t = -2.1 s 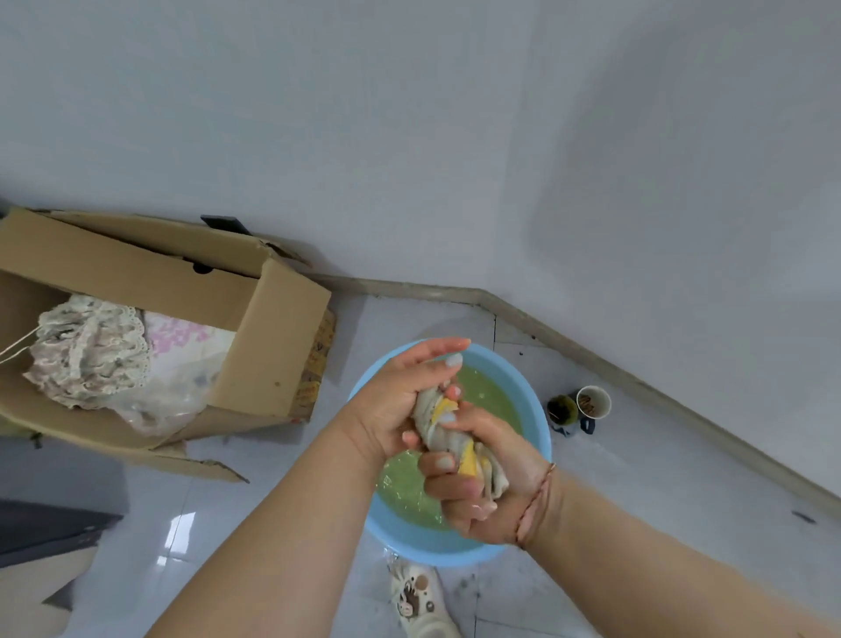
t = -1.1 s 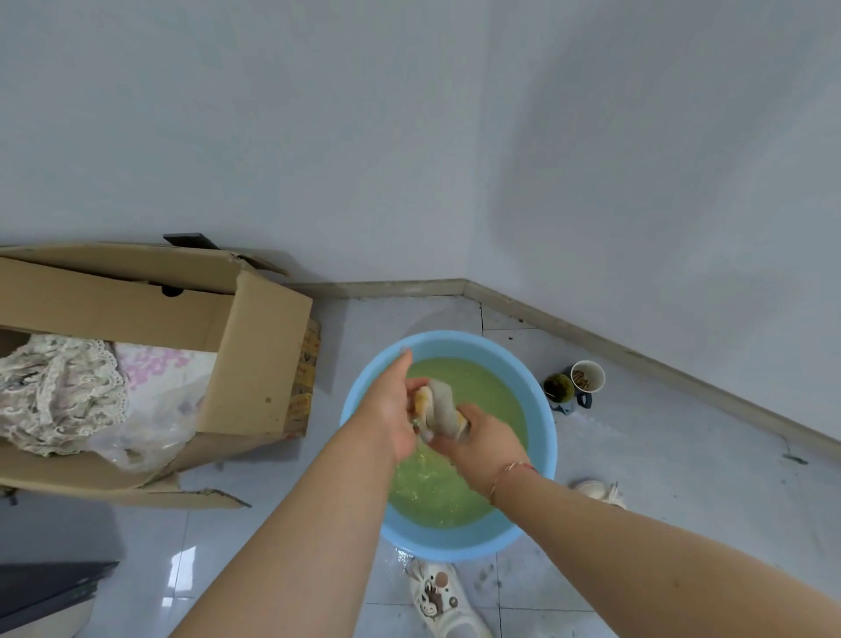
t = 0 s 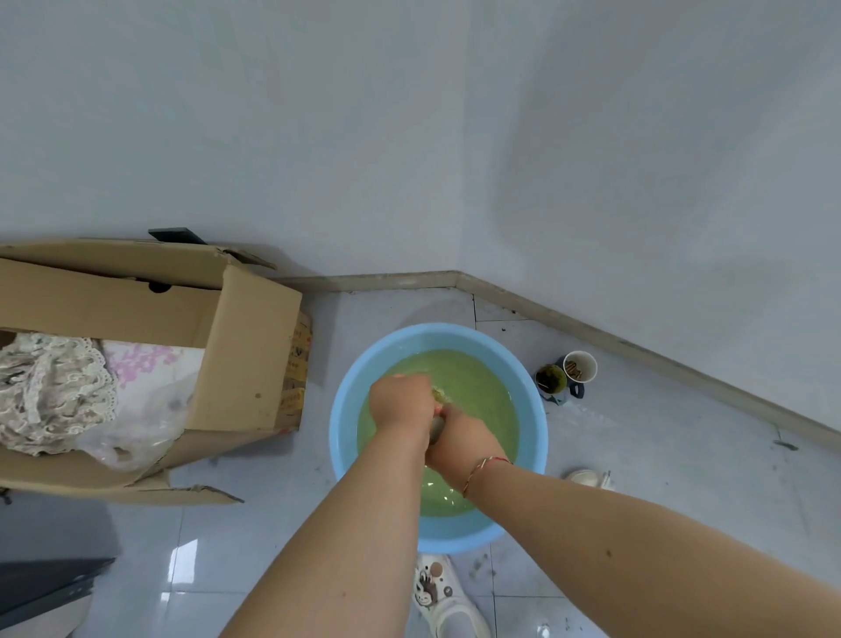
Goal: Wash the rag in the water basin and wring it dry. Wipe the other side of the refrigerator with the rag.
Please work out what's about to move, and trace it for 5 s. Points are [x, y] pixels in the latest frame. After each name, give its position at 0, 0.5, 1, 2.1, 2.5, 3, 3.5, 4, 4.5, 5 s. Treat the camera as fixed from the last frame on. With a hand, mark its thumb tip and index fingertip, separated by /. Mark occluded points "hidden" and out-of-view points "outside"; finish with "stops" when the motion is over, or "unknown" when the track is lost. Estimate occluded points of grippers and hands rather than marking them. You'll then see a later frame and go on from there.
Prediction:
yellow and grey rag: [438, 418] [433, 421] [456, 426] hidden hidden hidden hidden hidden hidden hidden
left hand: [417, 390]/[423, 393] [406, 395]/[416, 397] [434, 364]/[430, 363] unknown
right hand: [428, 440]/[428, 420] [433, 441]/[436, 421] [455, 420]/[466, 409] unknown

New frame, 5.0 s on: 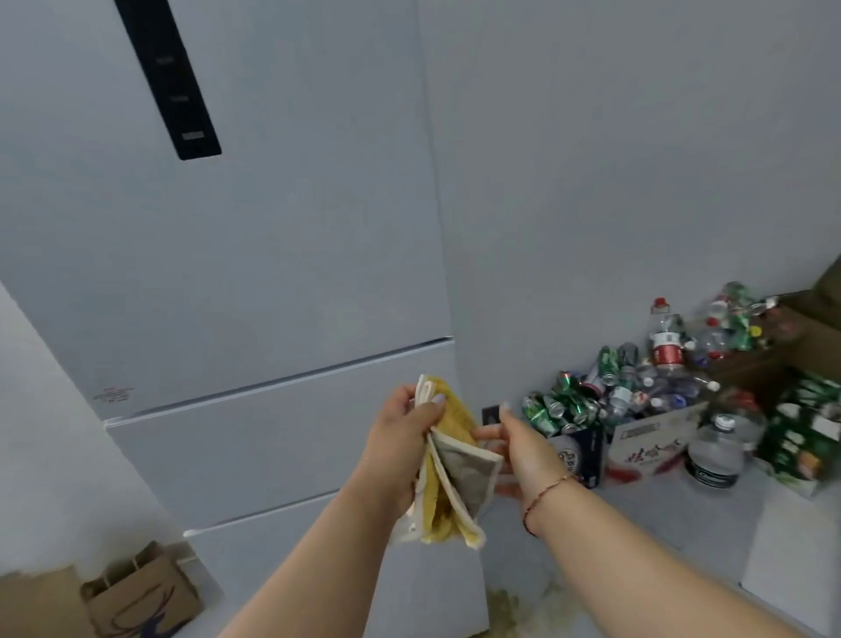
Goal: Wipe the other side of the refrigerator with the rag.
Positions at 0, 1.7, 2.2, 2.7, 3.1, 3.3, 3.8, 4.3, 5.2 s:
yellow and grey rag: [451, 464] hidden [523, 246] [488, 214] [445, 173] [459, 100] outside outside outside

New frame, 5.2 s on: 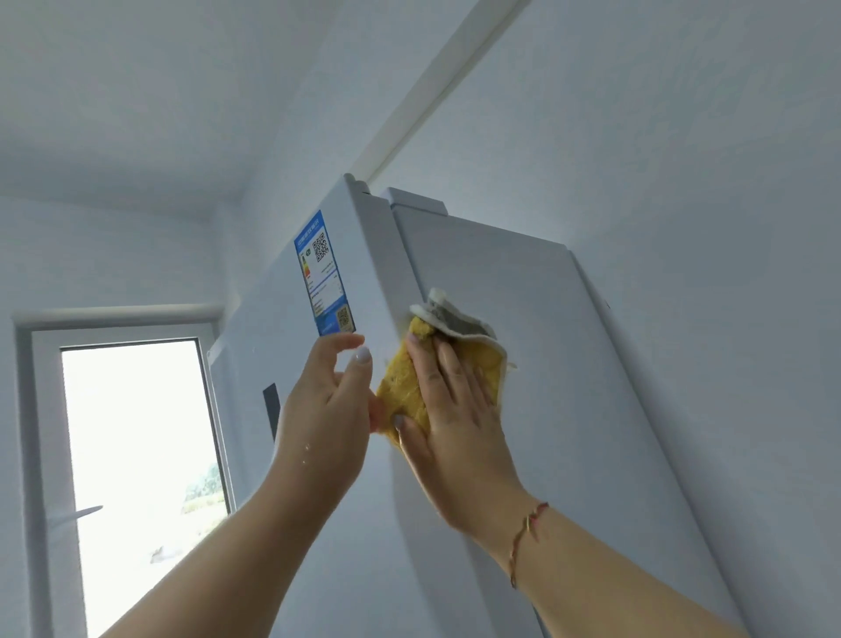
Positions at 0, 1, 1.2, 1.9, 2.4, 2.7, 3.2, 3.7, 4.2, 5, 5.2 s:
yellow and grey rag: [440, 366] outside outside outside outside outside outside outside outside outside outside
left hand: [357, 343]/[369, 336] outside outside outside outside outside outside outside outside outside outside
right hand: [394, 404]/[416, 330] outside outside outside outside outside outside outside outside outside outside

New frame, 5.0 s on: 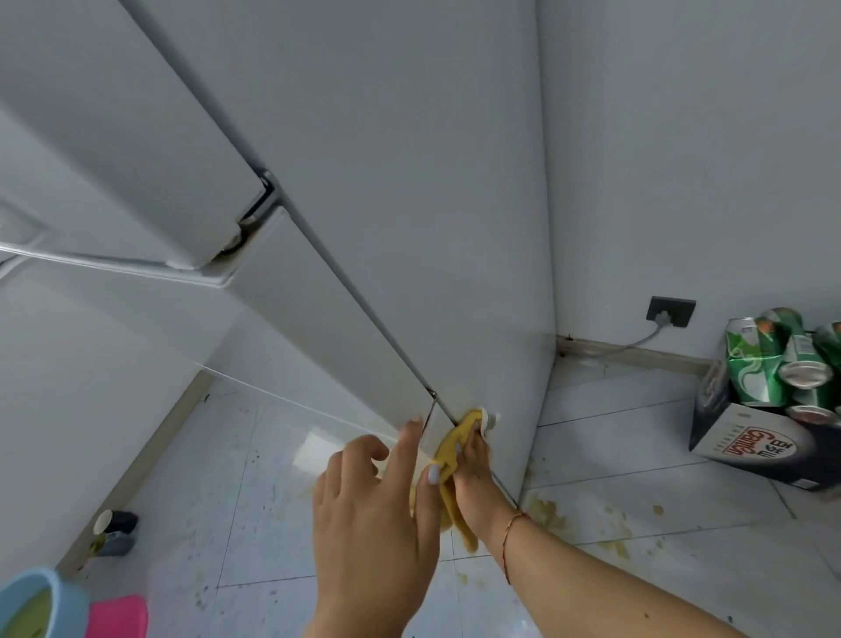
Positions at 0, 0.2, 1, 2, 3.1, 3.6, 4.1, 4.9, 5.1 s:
yellow and grey rag: [453, 458] [444, 435] [460, 480] [494, 505] [504, 504] [500, 508] [496, 513] [441, 472] [425, 490]
left hand: [428, 463]/[418, 426] [410, 471]/[402, 429] [435, 502]/[426, 458] [461, 532]/[464, 519] [516, 523]/[507, 536] unknown
right hand: [444, 434]/[470, 409] [424, 442]/[451, 394] [461, 456]/[472, 429] [483, 507]/[501, 480] [502, 501]/[513, 481] unknown

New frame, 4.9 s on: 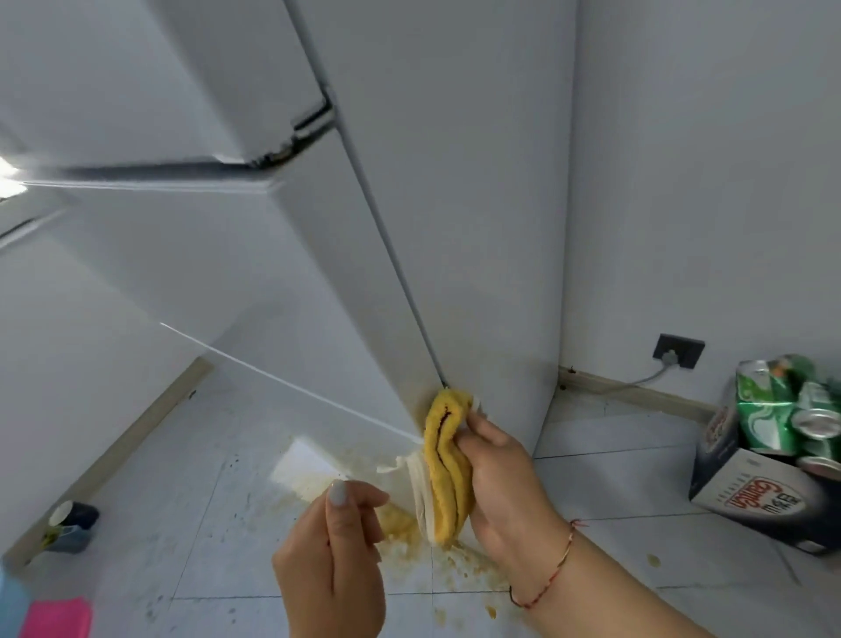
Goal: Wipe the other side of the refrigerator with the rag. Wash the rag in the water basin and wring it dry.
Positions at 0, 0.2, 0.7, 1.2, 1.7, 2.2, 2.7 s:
yellow and grey rag: [444, 467] [432, 473] [89, 541] outside outside outside outside
left hand: [330, 487]/[385, 496] [264, 433]/[316, 450] outside/[40, 545] unknown
right hand: [455, 427]/[440, 413] [449, 417]/[409, 434] [35, 459]/[7, 481] outside outside outside outside

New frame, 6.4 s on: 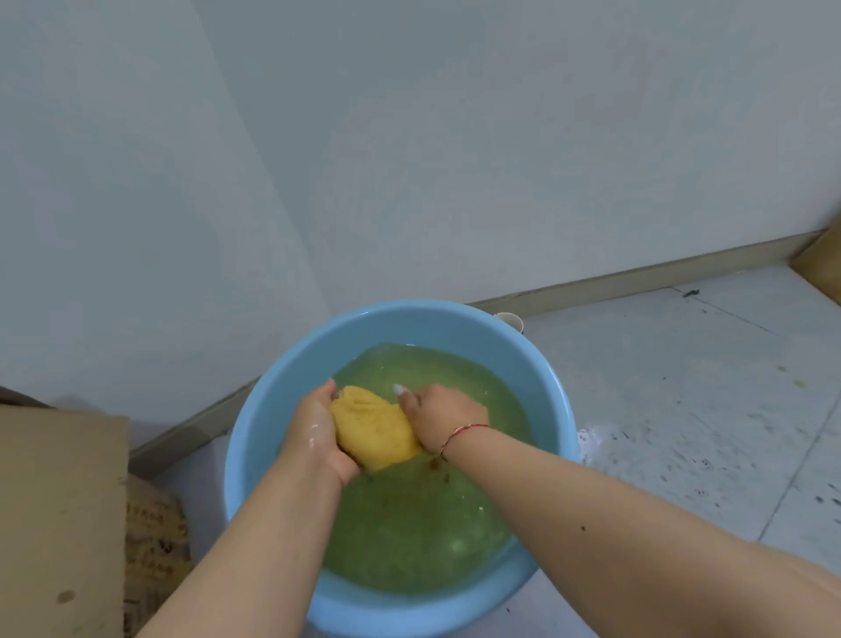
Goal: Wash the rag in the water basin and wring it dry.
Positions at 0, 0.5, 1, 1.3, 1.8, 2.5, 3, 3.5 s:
yellow and grey rag: [376, 429] [390, 445] [370, 396] [380, 386] [393, 435] [377, 409] [344, 406] [407, 387]
left hand: [337, 384]/[362, 390] [392, 484]/[400, 412] [334, 359]/[359, 349] [359, 408]/[370, 351] [361, 441]/[367, 432] [366, 382]/[370, 415] [310, 310]/[350, 325] [407, 335]/[407, 351]
right hand: [397, 383]/[415, 422] [398, 451]/[395, 429] [371, 378]/[357, 395] [364, 403]/[371, 417] [410, 470]/[420, 459] [369, 440]/[382, 427] unknown

